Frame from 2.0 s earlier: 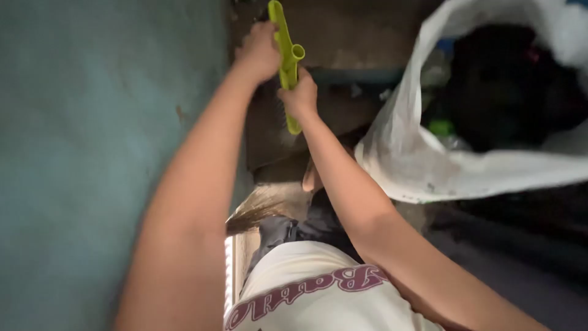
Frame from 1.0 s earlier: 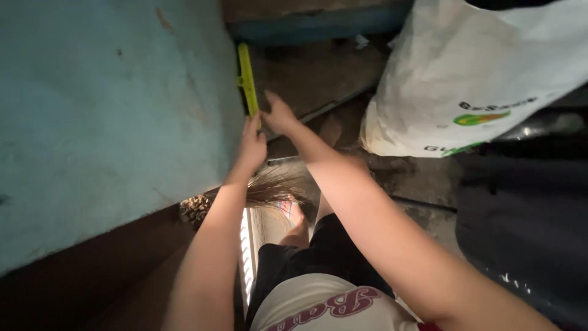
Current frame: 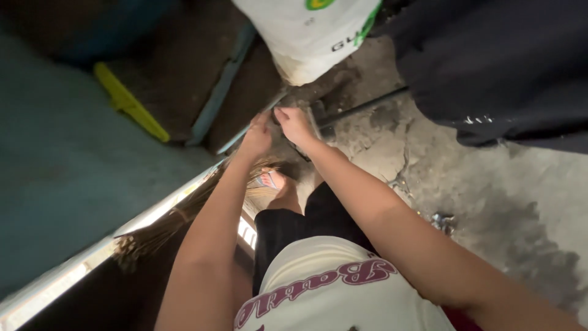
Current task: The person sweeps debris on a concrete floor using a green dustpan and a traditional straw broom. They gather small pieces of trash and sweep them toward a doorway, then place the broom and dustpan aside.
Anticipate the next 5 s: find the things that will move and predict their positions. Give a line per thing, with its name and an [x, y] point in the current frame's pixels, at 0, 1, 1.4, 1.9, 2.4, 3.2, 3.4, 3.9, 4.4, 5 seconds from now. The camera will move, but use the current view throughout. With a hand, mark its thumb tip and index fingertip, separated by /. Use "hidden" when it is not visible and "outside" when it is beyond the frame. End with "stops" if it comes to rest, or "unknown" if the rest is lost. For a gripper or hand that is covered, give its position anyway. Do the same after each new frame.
black long-handled dustpan: [322, 123] [322, 123] [319, 126] [307, 162] [312, 225] [331, 273] [325, 274] [330, 263] stops
gray broom handle with yellow tip: hidden hidden [347, 202] [347, 202] [347, 202] [347, 202] [347, 202] [347, 202] [359, 195] [346, 194]
left hand: [265, 130]/[267, 111] [363, 138]/[355, 125] [353, 147]/[344, 139] [372, 179]/[354, 167] [408, 226]/[387, 220] [369, 312]/[365, 318] [349, 315]/[345, 321] [361, 275]/[350, 287] [383, 211]/[372, 212] [370, 213]/[359, 213]
right hand: [276, 110]/[276, 112] [379, 117]/[376, 100] [374, 109]/[367, 101] [360, 164]/[353, 157] [365, 226]/[351, 225] [341, 290]/[343, 295] [344, 302]/[342, 307] [381, 255]/[374, 248] [384, 194]/[378, 191] [370, 195]/[366, 196]

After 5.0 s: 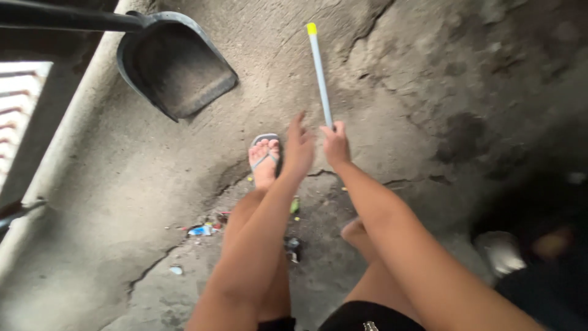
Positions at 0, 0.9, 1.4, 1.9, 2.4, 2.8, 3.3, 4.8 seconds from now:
gray broom handle with yellow tip: [322, 87] outside outside outside outside outside outside outside
left hand: [308, 134]/[301, 113] [129, 93]/[93, 52] [106, 81]/[71, 38] [99, 91]/[70, 51] outside outside outside unknown
right hand: [328, 135]/[323, 128] outside outside outside outside outside outside unknown

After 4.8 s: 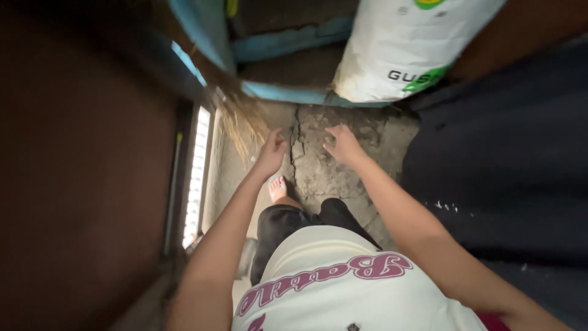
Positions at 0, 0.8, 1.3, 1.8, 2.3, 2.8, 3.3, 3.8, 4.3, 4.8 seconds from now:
large white sack: [404, 48] [404, 48] outside [414, 4] [372, 22] [366, 79] [419, 142] [416, 167] [415, 158] [446, 191]
left hand: [284, 145]/[280, 130] outside outside outside [310, 43]/[310, 42] [311, 102]/[308, 102] [389, 163]/[372, 161] [387, 191]/[376, 187] [395, 189]/[381, 178] [448, 237]/[436, 228]
right hand: [325, 145]/[327, 128] outside unknown

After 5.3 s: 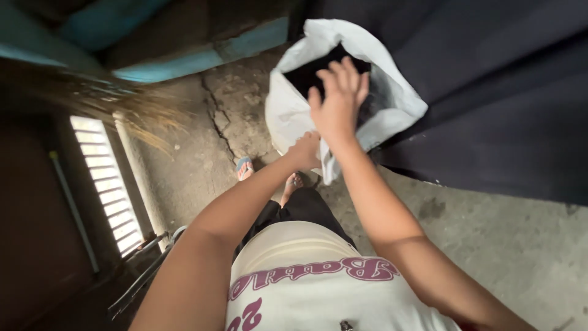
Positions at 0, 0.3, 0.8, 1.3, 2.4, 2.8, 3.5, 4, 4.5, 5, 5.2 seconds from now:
large white sack: [340, 101] [256, 1] [256, 1] [256, 1] [256, 1] [256, 1] [256, 1] [256, 1] [256, 1] hidden hidden
left hand: [324, 166]/[320, 138] [288, 146]/[292, 132] [147, 97]/[138, 85] [108, 23]/[93, 13] outside outside outside outside outside outside outside
right hand: [313, 91]/[320, 74] [233, 107]/[234, 90] [118, 89]/[115, 75] [103, 9]/outside outside outside outside outside outside outside outside

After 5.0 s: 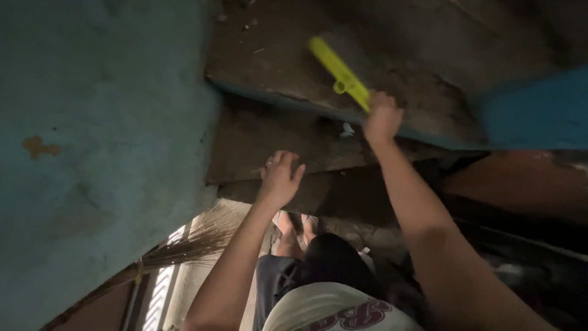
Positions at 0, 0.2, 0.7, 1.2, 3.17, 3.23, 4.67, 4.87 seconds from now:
lime green broom head: [344, 77] [346, 42] [317, 25] [282, 21] hidden [285, 28] [316, 30] [252, 78]
left hand: [302, 166]/[296, 157] [295, 166]/[289, 156] [277, 160]/[271, 151] [264, 157]/[258, 148] [242, 152]/[238, 145] [243, 153]/[239, 146] [242, 167]/[240, 160] [247, 165]/[245, 158]
right hand: [375, 108]/[373, 94] [382, 76]/[378, 65] [352, 64]/[347, 40] [333, 52]/[323, 27] unknown

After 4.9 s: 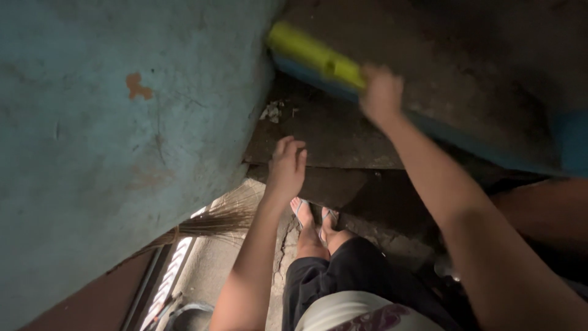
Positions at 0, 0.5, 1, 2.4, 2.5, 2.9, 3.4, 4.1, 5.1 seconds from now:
lime green broom head: [323, 61] [327, 53] [324, 100] [435, 177] [399, 167] [417, 170] [362, 154] [319, 135] [301, 105]
left hand: [303, 152]/[301, 144] [300, 146]/[299, 138] [308, 160]/[307, 153] [369, 206]/[367, 201] [365, 206]/[364, 200] [359, 205]/[358, 200] [340, 200]/[340, 195] [313, 186]/[313, 182] [293, 185]/[293, 180]
right hand: [375, 89]/[373, 75] [381, 76]/[377, 56] [378, 122]/[373, 104] [414, 199]/[414, 196] [398, 198]/[400, 196] [400, 192]/[402, 188] [382, 189]/[387, 169] [350, 156]/[348, 140] [333, 131]/[326, 114]

